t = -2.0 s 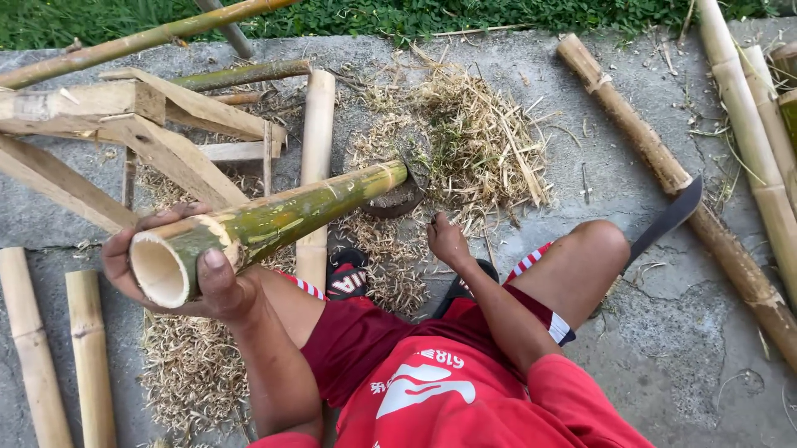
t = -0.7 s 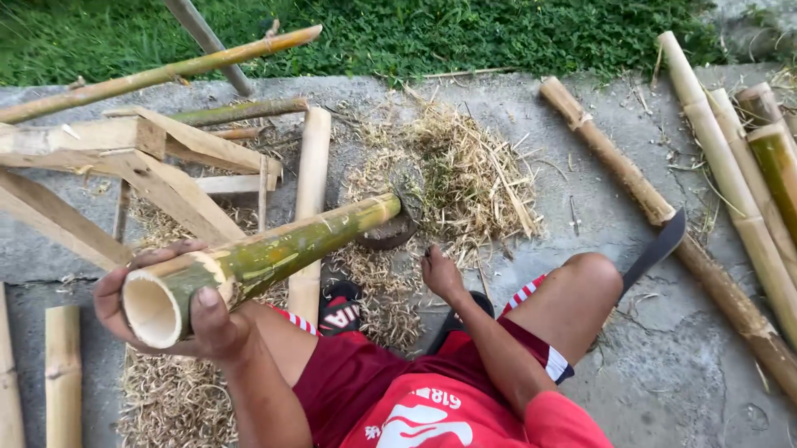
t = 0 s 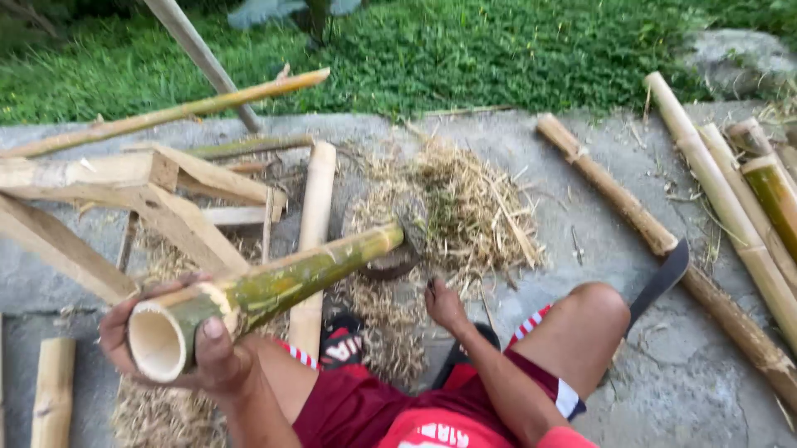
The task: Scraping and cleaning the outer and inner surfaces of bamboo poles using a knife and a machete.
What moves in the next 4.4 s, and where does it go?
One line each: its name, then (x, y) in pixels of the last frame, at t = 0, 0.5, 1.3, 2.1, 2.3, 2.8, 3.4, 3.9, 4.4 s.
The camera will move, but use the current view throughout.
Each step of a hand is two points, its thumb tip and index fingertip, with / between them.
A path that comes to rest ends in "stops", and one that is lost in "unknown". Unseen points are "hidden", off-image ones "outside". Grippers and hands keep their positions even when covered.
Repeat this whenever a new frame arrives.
hollow green-skinned bamboo pole: (274, 286) (294, 278) (299, 280) (290, 279) (293, 279) stops
thin dark scraping knife: (415, 255) (419, 246) (385, 257) (387, 251) (380, 255) (415, 248) (381, 255) (389, 254) (377, 257)
left hand: (201, 318)/(119, 305) (228, 308)/(148, 298) (231, 309)/(155, 301) (213, 306)/(139, 294) (219, 308)/(144, 297) (220, 309)/(149, 299) (222, 318)/(142, 305) (223, 321)/(144, 305) (233, 323)/(153, 305)
right hand: (428, 287)/(435, 282) (430, 285)/(435, 279) (403, 294)/(409, 291) (404, 280)/(412, 278) (402, 287)/(408, 285) (427, 275)/(435, 272) (413, 287)/(417, 289) (408, 286)/(414, 282) (404, 295)/(412, 288)

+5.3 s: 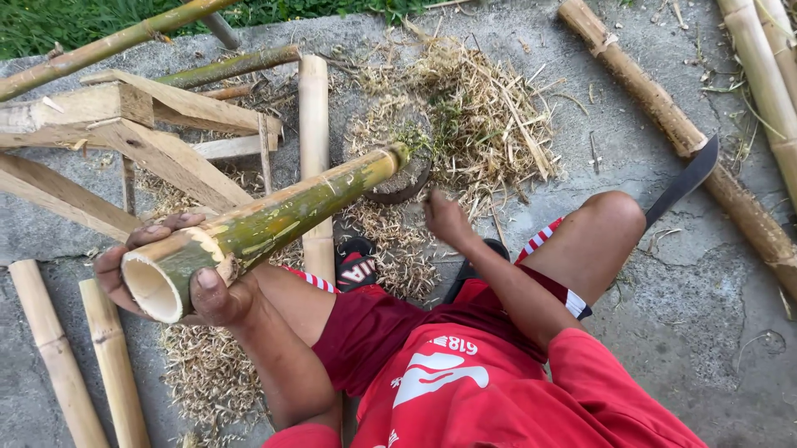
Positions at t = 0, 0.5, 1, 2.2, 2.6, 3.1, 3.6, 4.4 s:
thin dark scraping knife: (411, 171) (421, 169) (420, 173) (354, 174) (364, 168) (354, 173) (385, 164) (373, 177)
left hand: (198, 268)/(105, 255) (208, 277)/(109, 265) (199, 291)/(103, 276) (200, 282)/(111, 275) (205, 284)/(115, 277) (205, 283)/(116, 268) (202, 273)/(116, 263) (200, 278)/(99, 273)
right hand: (422, 206)/(426, 211) (434, 204)/(445, 201) (432, 212)/(438, 205) (393, 226)/(398, 217) (399, 223)/(409, 218) (401, 220)/(406, 212) (410, 204)/(420, 202) (408, 214)/(414, 205)

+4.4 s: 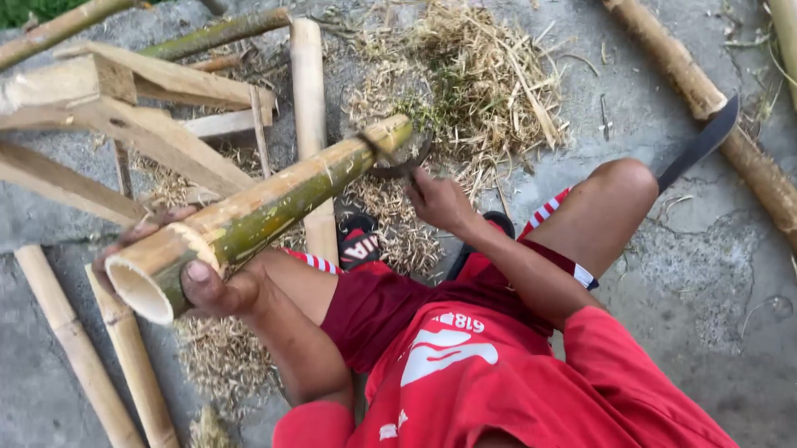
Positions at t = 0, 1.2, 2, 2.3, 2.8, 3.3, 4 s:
thin dark scraping knife: (376, 149) (358, 150) (349, 155) (358, 158) (391, 150) (394, 146) (350, 159)
left hand: (195, 262)/(93, 258) (178, 259)/(86, 252) (178, 254)/(77, 245) (172, 259)/(75, 251) (165, 257)/(68, 247) (174, 257)/(71, 244) (192, 273)/(85, 255)
right hand: (413, 187)/(419, 178) (406, 187)/(415, 188) (398, 197)/(407, 196) (402, 195)/(410, 192) (409, 194)/(420, 192) (413, 193)/(419, 191) (406, 200)/(409, 199)

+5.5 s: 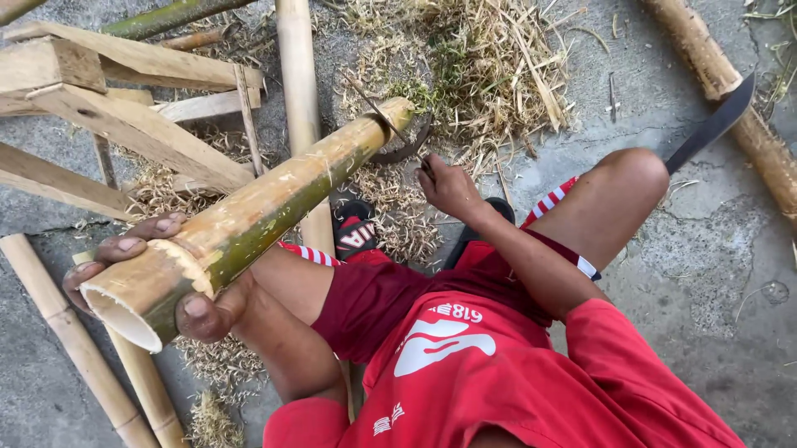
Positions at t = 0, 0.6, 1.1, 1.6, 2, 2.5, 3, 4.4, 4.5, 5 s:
thin dark scraping knife: (387, 122) (376, 140) (355, 141) (363, 148) (347, 152) (334, 150) (370, 146) (392, 131) (402, 123) (424, 120)
left hand: (190, 290)/(73, 272) (195, 282)/(80, 259) (199, 294)/(81, 275) (192, 285)/(79, 265) (196, 299)/(89, 274) (199, 302)/(84, 277) (194, 294)/(87, 272) (207, 295)/(98, 271) stops
right hand: (419, 168)/(427, 163) (414, 176)/(422, 180) (410, 186)/(417, 183) (406, 191)/(412, 180) (407, 195)/(413, 189) (396, 200)/(403, 189) (407, 188)/(414, 185) (417, 173)/(422, 170) (432, 158)/(437, 164) (448, 157)/(458, 158)

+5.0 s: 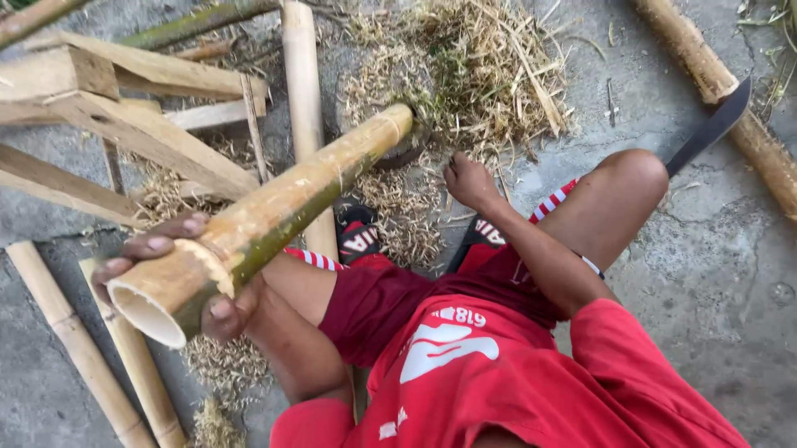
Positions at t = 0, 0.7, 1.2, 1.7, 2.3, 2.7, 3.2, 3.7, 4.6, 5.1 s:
thin dark scraping knife: (423, 127) (350, 157) (344, 153) (341, 151) (411, 135) (379, 149) (383, 148) (408, 134) (379, 157) (381, 151)
left hand: (216, 294)/(106, 265) (213, 299)/(104, 269) (223, 306)/(113, 272) (227, 301)/(124, 266) (216, 301)/(120, 268) (224, 309)/(123, 277) (217, 309)/(118, 273) (220, 312)/(121, 276) (237, 312)/(136, 273) (232, 317)/(131, 279)
right hand: (447, 163)/(457, 164) (401, 201)/(410, 193) (405, 197)/(413, 193) (410, 197)/(414, 191) (430, 171)/(436, 175) (416, 184)/(424, 186) (414, 186)/(423, 187) (429, 170)/(432, 175) (412, 191)/(421, 188) (415, 189)/(423, 186)

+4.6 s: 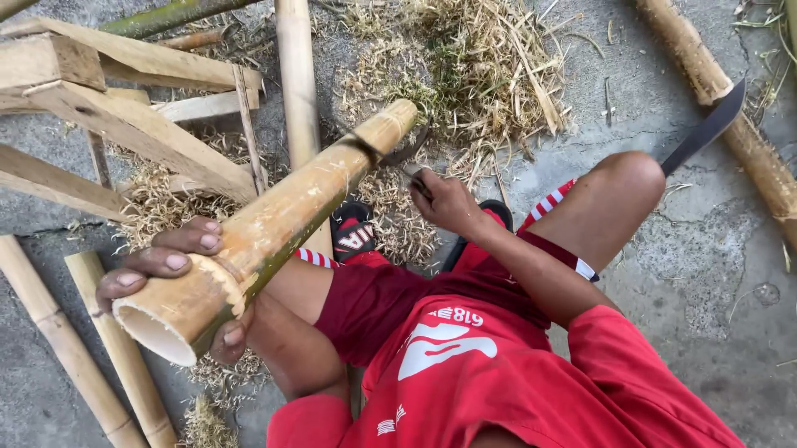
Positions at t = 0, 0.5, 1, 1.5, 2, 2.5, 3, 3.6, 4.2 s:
hollow green-skinned bamboo pole: (271, 220) (268, 222) (270, 220) (272, 222) (272, 223) (272, 220) (269, 221) (271, 227) (282, 234)
thin dark scraping knife: (376, 153) (379, 147) (379, 147) (383, 146) (409, 135) (395, 137) (393, 137) (395, 132) (422, 131)
left hand: (236, 318)/(128, 280) (230, 323)/(124, 286) (231, 325)/(128, 281) (237, 329)/(132, 287) (234, 325)/(134, 285) (230, 324)/(129, 284) (228, 325)/(128, 287) (237, 329)/(134, 290) (259, 344)/(157, 300)
right hand: (410, 188)/(419, 185) (413, 186)/(421, 183) (414, 181)/(419, 180) (417, 182)/(424, 185) (431, 173)/(435, 175) (423, 177)/(428, 180) (419, 182)/(427, 179) (427, 168)/(437, 169) (449, 162)/(459, 162)

